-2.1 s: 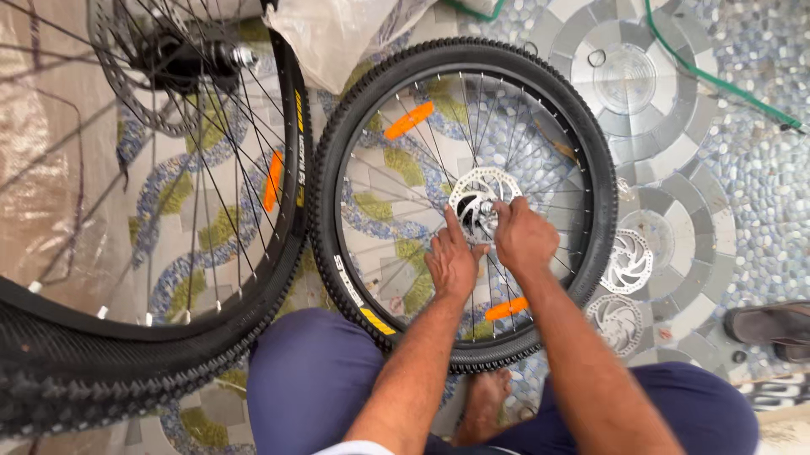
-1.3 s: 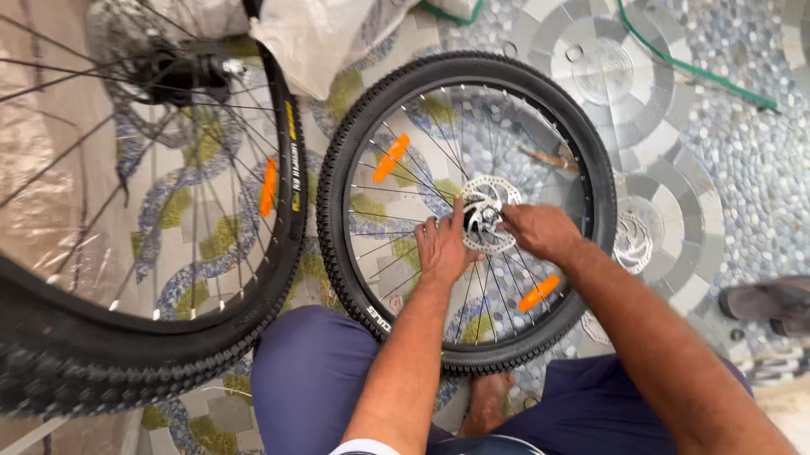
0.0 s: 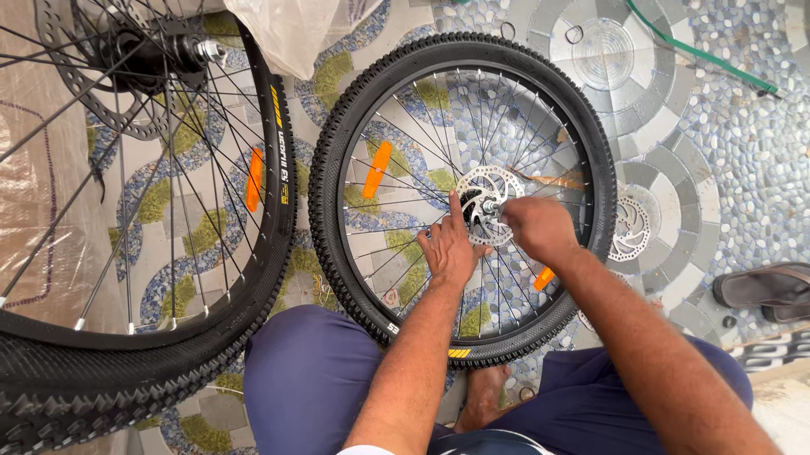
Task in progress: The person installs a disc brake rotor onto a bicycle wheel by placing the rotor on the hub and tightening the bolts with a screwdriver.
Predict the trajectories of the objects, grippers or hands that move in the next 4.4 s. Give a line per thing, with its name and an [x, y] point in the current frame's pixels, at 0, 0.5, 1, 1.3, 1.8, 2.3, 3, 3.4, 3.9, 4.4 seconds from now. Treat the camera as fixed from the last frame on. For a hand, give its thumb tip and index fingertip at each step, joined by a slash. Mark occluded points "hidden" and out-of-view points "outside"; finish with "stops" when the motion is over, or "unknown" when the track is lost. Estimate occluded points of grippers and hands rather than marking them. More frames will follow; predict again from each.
red Y-shaped hex wrench: [504, 216] [510, 215] [506, 219] [500, 204] [460, 180] [518, 211] [500, 219] [492, 221] [488, 220] [499, 229]
left hand: [491, 253]/[448, 193] [492, 256]/[448, 196] [491, 254]/[449, 194] [491, 255]/[450, 195] [492, 256]/[449, 197] [491, 236]/[466, 194] [486, 230]/[475, 220] stops
right hand: [508, 218]/[508, 218] [522, 234]/[506, 213] [504, 215]/[523, 218] [525, 225]/[518, 190] [469, 194]/[462, 164] [510, 222]/[520, 212] [519, 231]/[501, 219] [503, 227]/[494, 219] [506, 233]/[497, 216] [515, 231]/[519, 223]

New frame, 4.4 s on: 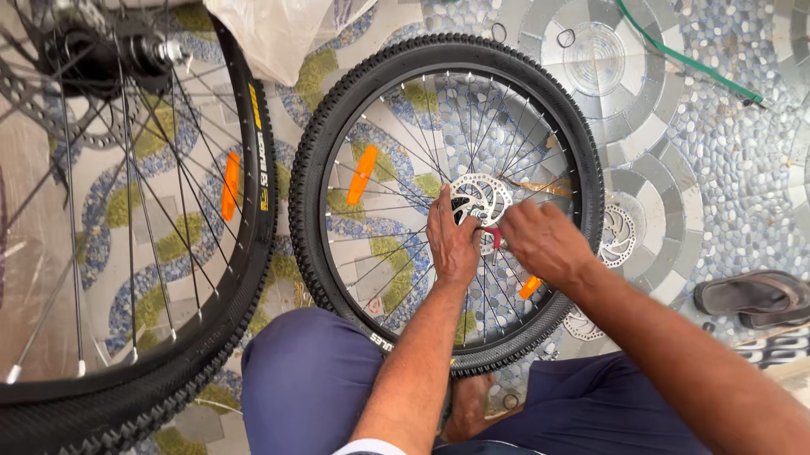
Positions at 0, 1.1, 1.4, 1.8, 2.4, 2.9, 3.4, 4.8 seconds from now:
black bicycle wheel with disc rotor and orange reflectors: [449, 205] [453, 202] [453, 203] [452, 202] [453, 203] [453, 200] [454, 202] [461, 192]
red Y-shaped hex wrench: [496, 235] [495, 235] [501, 234] [500, 234] [500, 233] [504, 231] [495, 225] [489, 216]
left hand: [479, 235]/[477, 225] [490, 235]/[457, 195] [488, 239]/[457, 195] [489, 237]/[457, 193] [490, 237]/[457, 193] [490, 237]/[457, 192] [489, 236]/[456, 191] [488, 255]/[469, 190]
right hand: [513, 238]/[516, 229] [499, 239]/[514, 239] [500, 234]/[517, 229] [493, 216]/[502, 254] [503, 224]/[526, 239] [514, 217]/[533, 237] [500, 225]/[526, 233] [490, 208]/[502, 220]

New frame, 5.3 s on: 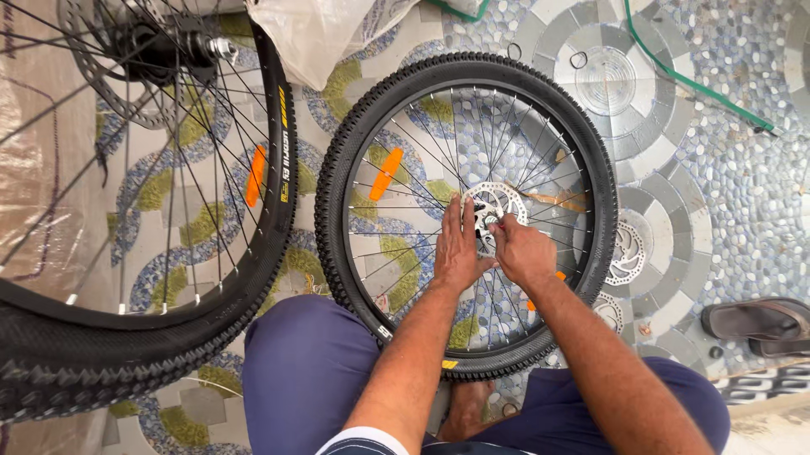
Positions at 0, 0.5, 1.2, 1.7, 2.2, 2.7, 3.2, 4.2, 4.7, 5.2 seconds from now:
red Y-shaped hex wrench: [497, 225] [519, 211] [504, 215] [503, 214] [513, 213] [517, 211] [512, 211] [513, 210] [510, 209] [521, 207]
right hand: [492, 227]/[505, 231] [517, 213]/[519, 210] [495, 223]/[518, 219] [510, 220]/[516, 220] [515, 226]/[516, 221] [530, 222]/[526, 219] [525, 224]/[522, 220] [525, 223]/[519, 218] [514, 218]/[522, 219] [518, 220]/[529, 217]

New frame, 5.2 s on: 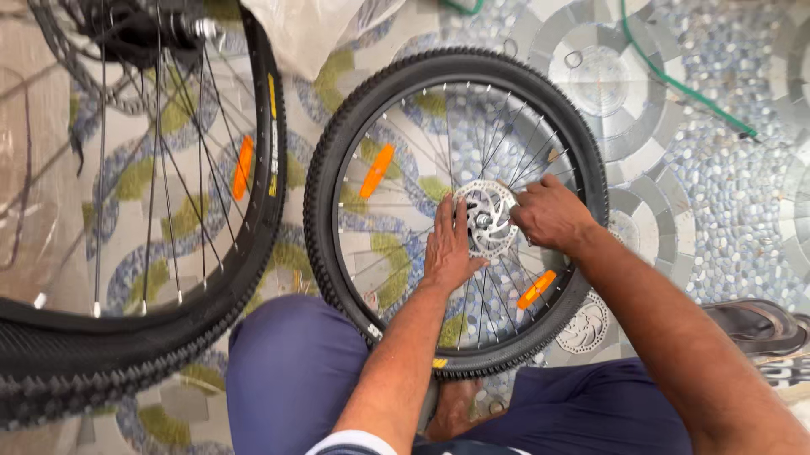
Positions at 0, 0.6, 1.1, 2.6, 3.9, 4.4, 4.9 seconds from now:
red Y-shaped hex wrench: [516, 210] [509, 229] [495, 229] [501, 232] [492, 228] [517, 223] [512, 231]
left hand: [485, 264]/[459, 200] [487, 265]/[460, 199] [488, 263]/[461, 197] [487, 260]/[450, 195] [490, 268]/[445, 199] [503, 259]/[445, 206] [496, 259]/[453, 199]
right hand: [514, 223]/[524, 219] [515, 242]/[516, 237] [510, 237]/[511, 239] [518, 246]/[504, 237] [509, 244]/[502, 238] [513, 225]/[513, 215] [510, 234]/[512, 231]

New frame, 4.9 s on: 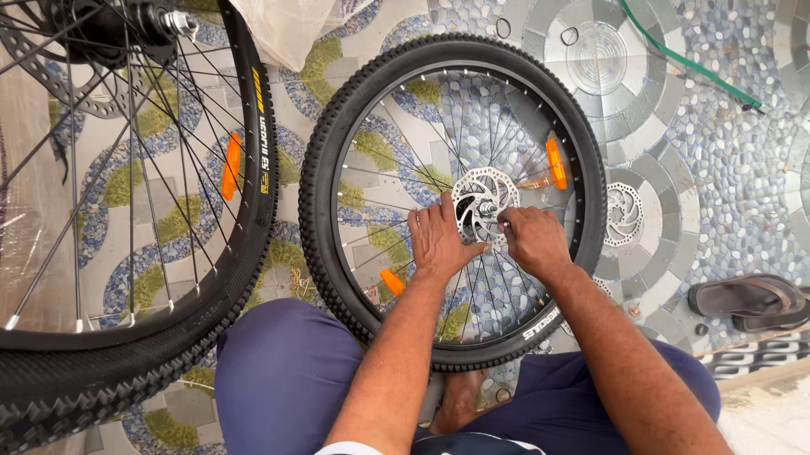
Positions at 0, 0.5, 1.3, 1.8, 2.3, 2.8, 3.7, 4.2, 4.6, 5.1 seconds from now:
red Y-shaped hex wrench: [504, 224] [497, 220] [493, 222] [513, 216] [504, 223] [488, 217] [496, 215] [492, 216] [482, 211] [482, 209]
left hand: [489, 252]/[444, 192] [490, 255]/[440, 192] [489, 260]/[441, 195] [491, 244]/[448, 215] [486, 250]/[438, 195] [487, 250]/[435, 196] [487, 251]/[438, 204] stops
right hand: [503, 227]/[504, 224] [508, 229]/[503, 226] [490, 229]/[496, 221] [509, 221]/[514, 211] [501, 224]/[500, 220] [494, 227]/[494, 214] [493, 221]/[490, 214] [495, 219]/[491, 214] [485, 222]/[487, 209] [479, 219]/[483, 211]

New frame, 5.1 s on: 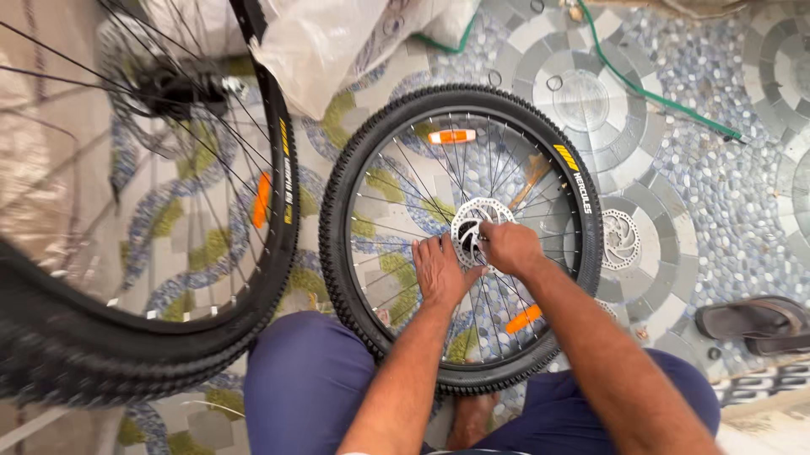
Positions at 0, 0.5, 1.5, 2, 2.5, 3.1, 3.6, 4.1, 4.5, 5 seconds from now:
black bicycle wheel with disc rotor and orange reflectors: [463, 239] [462, 242] [541, 138] outside outside outside outside outside outside outside
red Y-shaped hex wrench: [485, 236] [536, 241] [535, 215] [535, 205] [517, 242] [536, 223] [534, 230] [541, 226] [546, 221] hidden
left hand: [484, 272]/[445, 237] [360, 250]/[305, 274] [541, 139]/[498, 112] outside outside outside unknown
right hand: [483, 246]/[487, 238] [530, 247]/[536, 234] [523, 246]/[515, 257] [529, 197]/[525, 194] [506, 244]/[513, 231] [525, 222]/[539, 207] [521, 229]/[535, 216] [526, 227]/[541, 213] [519, 229]/[543, 210] [508, 240]/[527, 220]

